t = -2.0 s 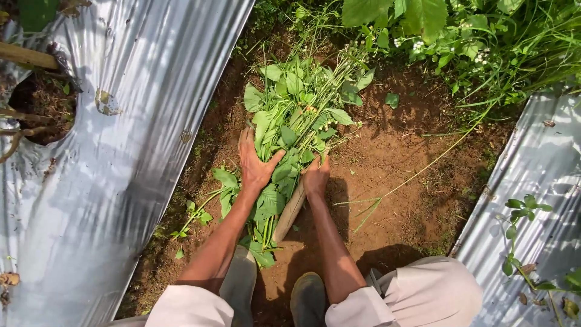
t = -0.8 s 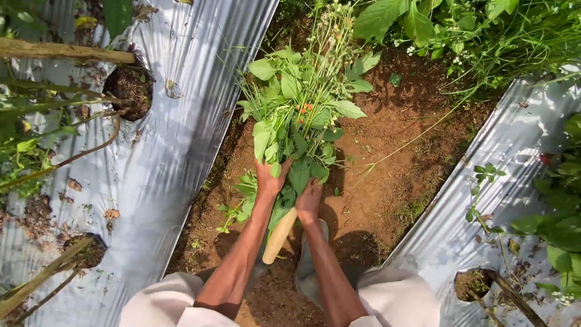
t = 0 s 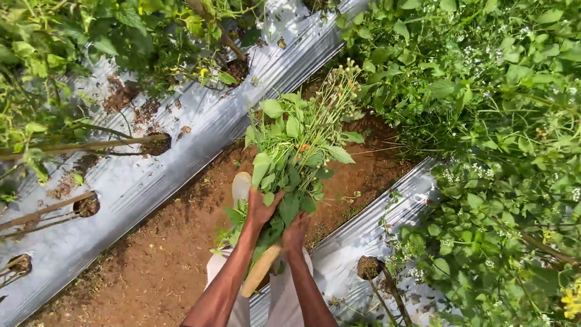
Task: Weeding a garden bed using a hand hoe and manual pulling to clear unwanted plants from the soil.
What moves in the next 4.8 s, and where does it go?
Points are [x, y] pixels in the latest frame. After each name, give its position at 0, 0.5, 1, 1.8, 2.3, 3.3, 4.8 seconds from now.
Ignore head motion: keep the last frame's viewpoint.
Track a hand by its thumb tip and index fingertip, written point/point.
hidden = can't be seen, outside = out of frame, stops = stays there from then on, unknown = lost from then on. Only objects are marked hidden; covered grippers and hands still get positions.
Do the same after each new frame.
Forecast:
wooden-handled hand hoe: [269, 258] outside outside [10, 299] outside outside outside
bundle of leafy weeds: [292, 159] [208, 220] [203, 205] outside outside outside outside
left hand: [281, 198]/[268, 181] [190, 290]/[174, 284] [192, 259]/[169, 251] outside outside outside outside
right hand: [289, 226]/[297, 211] [233, 284]/[236, 280] [207, 267]/[204, 263] outside outside outside outside

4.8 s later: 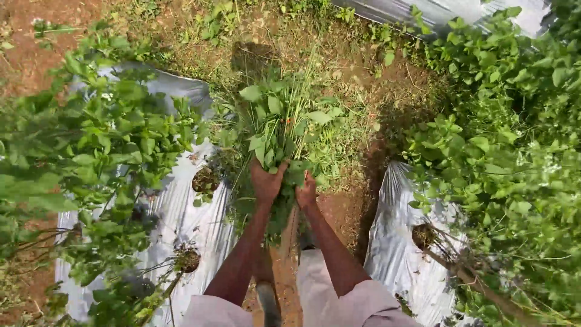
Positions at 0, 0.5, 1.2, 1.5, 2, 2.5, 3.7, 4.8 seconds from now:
wooden-handled hand hoe: [291, 223] [292, 202] [305, 184] [328, 179] [337, 214] [334, 275] [356, 297] [347, 282]
bundle of leafy weeds: [283, 132] [283, 135] [279, 139] [276, 133] [270, 146] stops
left hand: [286, 168]/[257, 155] [300, 141]/[277, 121] [291, 141]/[273, 124] [290, 151]/[279, 133] [271, 230]/[269, 229] [315, 221]/[313, 219] [296, 205]/[293, 200] [296, 211]/[289, 194]
right hand: [302, 178]/[302, 170] [291, 171]/[296, 164] [306, 160]/[306, 160] [323, 168]/[327, 172] [336, 185]/[333, 189] [326, 248]/[333, 248] [348, 269]/[353, 271] [337, 256]/[340, 256]

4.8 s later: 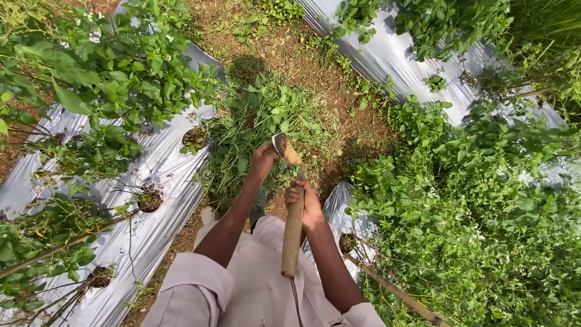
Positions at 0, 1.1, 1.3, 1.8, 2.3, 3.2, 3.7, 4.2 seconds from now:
wooden-handled hand hoe: [296, 202] [214, 322] outside outside outside outside outside outside
left hand: [277, 155]/[275, 147] outside outside outside outside outside outside outside
right hand: [296, 184]/[297, 186] [191, 326]/[198, 320] outside outside outside outside outside outside

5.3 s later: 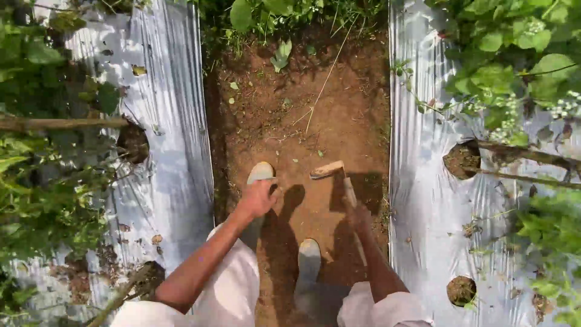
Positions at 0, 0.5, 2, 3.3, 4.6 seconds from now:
wooden-handled hand hoe: [350, 198] [299, 125] [263, 80] [255, 80] [288, 73]
left hand: [278, 190]/[278, 190] [251, 124]/[236, 111] [224, 101]/[223, 105] [216, 77]/[219, 76] [267, 57]/[256, 38]
right hand: [349, 203]/[352, 208] [297, 136]/[305, 139] [257, 78]/[262, 84] [248, 86]/[254, 87] [288, 70]/[289, 75]

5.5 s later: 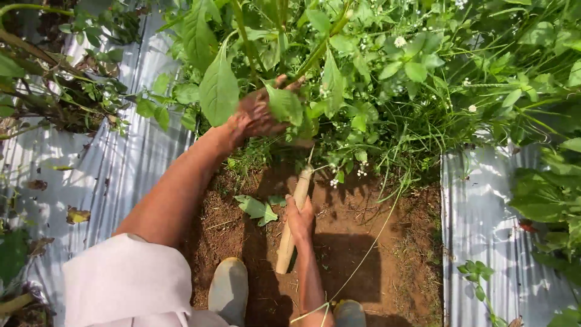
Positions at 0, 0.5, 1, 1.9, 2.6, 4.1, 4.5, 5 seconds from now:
wooden-handled hand hoe: [300, 195] [293, 155] [289, 151] [316, 202] [353, 220] [375, 214] [368, 223] [381, 233]
left hand: [287, 122]/[301, 91] [267, 72]/[284, 41] [258, 54]/[259, 26] [359, 228]/[344, 219] [324, 142]/[315, 141] [383, 191]/[384, 177] [425, 219]/[415, 206] [577, 226]/outside
right hand: [289, 197]/[301, 193] [281, 151]/[284, 160] [283, 151]/[285, 156] [314, 197]/[315, 200] [353, 216]/[352, 227] [394, 216]/[379, 213] [365, 226]/[367, 213] [386, 216]/[382, 217]

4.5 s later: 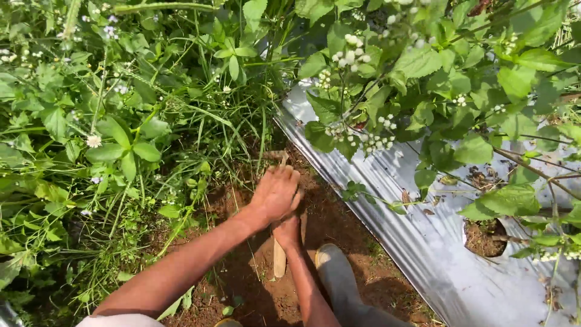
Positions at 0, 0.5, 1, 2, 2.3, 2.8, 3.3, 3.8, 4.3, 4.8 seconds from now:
wooden-handled hand hoe: [281, 218] [288, 226] [350, 230] [350, 202] [340, 211] [311, 234] [291, 273] [366, 212] [322, 211] [307, 222]
handful of thin grassy weeds: hidden hidden [288, 102] [275, 178] [249, 196] [209, 209] [239, 207] stops
left hand: [305, 189]/[293, 181] [382, 120]/[394, 68] [289, 147]/[291, 130] [298, 182]/[286, 199] [259, 218]/[256, 228] [221, 235]/[207, 229] [374, 195]/[370, 187] [318, 164]/[315, 163] [306, 179]/[305, 190] [262, 208]/[258, 206]
right hand: [280, 222]/[274, 210] [279, 213]/[280, 211] [334, 228]/[335, 220] [334, 214]/[337, 209] [321, 217]/[321, 221] [296, 237]/[297, 241] [303, 237]/[303, 236] [352, 217]/[350, 218] [312, 215]/[310, 218] [298, 222]/[296, 225]

